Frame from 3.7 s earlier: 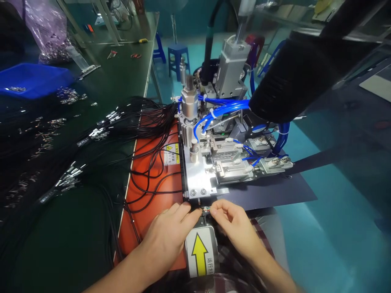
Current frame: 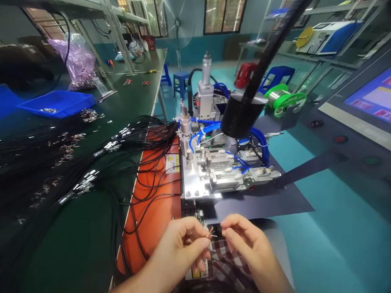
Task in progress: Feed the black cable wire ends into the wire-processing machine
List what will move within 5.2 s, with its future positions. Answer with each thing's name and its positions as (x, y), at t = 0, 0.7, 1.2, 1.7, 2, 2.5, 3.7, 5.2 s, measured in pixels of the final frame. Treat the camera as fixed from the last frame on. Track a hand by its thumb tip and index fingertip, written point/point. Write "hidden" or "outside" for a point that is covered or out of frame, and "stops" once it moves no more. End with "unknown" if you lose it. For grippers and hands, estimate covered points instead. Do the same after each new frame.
black cable with colored wire ends: (206, 236) (208, 244) (207, 241) (200, 226) (201, 225) (198, 227) (203, 230) (206, 237)
left hand: (214, 240)/(209, 242) (211, 244)/(215, 258) (209, 244)/(204, 248) (202, 229)/(201, 236) (202, 228)/(201, 233) (199, 216)/(196, 230) (205, 230)/(200, 232) (209, 239)/(203, 240)
right hand: (225, 229)/(222, 230) (211, 234)/(215, 247) (213, 227)/(215, 238) (201, 220)/(208, 225) (202, 223)/(208, 231) (202, 230)/(202, 242) (205, 223)/(209, 234) (206, 229)/(210, 239)

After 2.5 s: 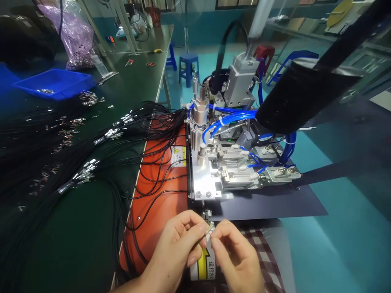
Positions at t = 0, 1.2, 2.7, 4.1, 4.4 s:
black cable with colored wire ends: (208, 232) (213, 234) (217, 244) (212, 236) (212, 236)
left hand: (210, 221)/(206, 235) (215, 236)/(209, 236) (221, 248)/(213, 247) (217, 238)/(207, 241) (216, 236)/(207, 240)
right hand: (213, 236)/(212, 248) (217, 228)/(220, 239) (217, 235)/(221, 246) (212, 234)/(214, 240) (212, 233)/(215, 240)

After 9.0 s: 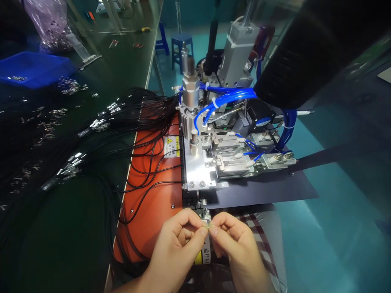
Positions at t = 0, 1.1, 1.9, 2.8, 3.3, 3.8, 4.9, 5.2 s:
black cable with colored wire ends: (206, 226) (206, 228) (210, 219) (213, 228) (202, 202) stops
left hand: (215, 227)/(204, 234) (212, 228)/(204, 233) (214, 215)/(209, 220) (211, 233)/(209, 234) (188, 207)/(201, 203) (186, 209)/(201, 203) (189, 209)/(201, 202) (189, 209)/(201, 202)
right hand: (208, 224)/(212, 233) (211, 224)/(213, 235) (216, 217)/(217, 231) (220, 221)/(224, 235) (208, 195)/(212, 207) (206, 196)/(211, 208) (207, 197)/(210, 206) (209, 197)/(210, 207)

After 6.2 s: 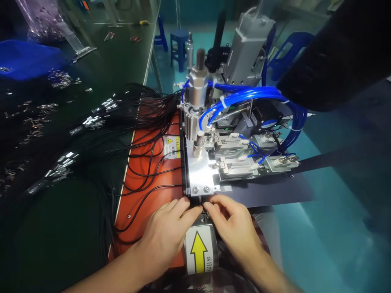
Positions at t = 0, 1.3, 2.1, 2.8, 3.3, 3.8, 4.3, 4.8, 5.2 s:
black cable with colored wire ends: (203, 206) (205, 208) (205, 209) (205, 207) (206, 207) (204, 210) (189, 213) (160, 193) (160, 193)
left hand: (188, 216)/(201, 209) (192, 215)/(202, 208) (185, 217)/(201, 208) (185, 226)/(203, 209) (189, 222)/(204, 207) (186, 225)/(200, 212) (168, 241)/(171, 214) (166, 243)/(173, 216) (167, 199)/(178, 189)
right hand: (210, 204)/(209, 208) (210, 202)/(213, 209) (211, 212)/(211, 219) (212, 199)/(211, 211) (211, 199)/(211, 211) (215, 201)/(211, 214) (213, 205)/(211, 214) (233, 216)/(229, 226) (234, 226)/(235, 239)

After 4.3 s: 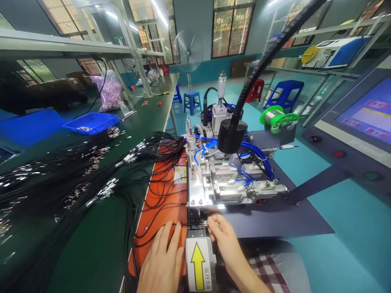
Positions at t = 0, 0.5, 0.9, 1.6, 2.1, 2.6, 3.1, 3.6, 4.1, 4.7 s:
black cable with colored wire ends: (192, 225) (171, 206) stops
black cable with colored wire ends: hidden hidden hidden (188, 246) (207, 255) (214, 239) (210, 232) (207, 233) (209, 234) (208, 237)
left hand: (176, 249)/(179, 225) (174, 248)/(180, 226) (176, 208)/(184, 203) (163, 256)/(172, 249) (213, 258)/(213, 253) (218, 242)/(216, 250) (210, 234)/(218, 243) (208, 230)/(211, 247) (210, 236)/(213, 256) (211, 231)/(208, 235)
right hand: (208, 216)/(209, 227) (227, 230)/(227, 242) (231, 242)/(235, 258) (224, 245)/(223, 233) (210, 250)/(208, 250) (225, 229)/(221, 239) (220, 230)/(216, 229) (222, 249)/(213, 231) (216, 228)/(218, 239) (210, 239)/(214, 256)

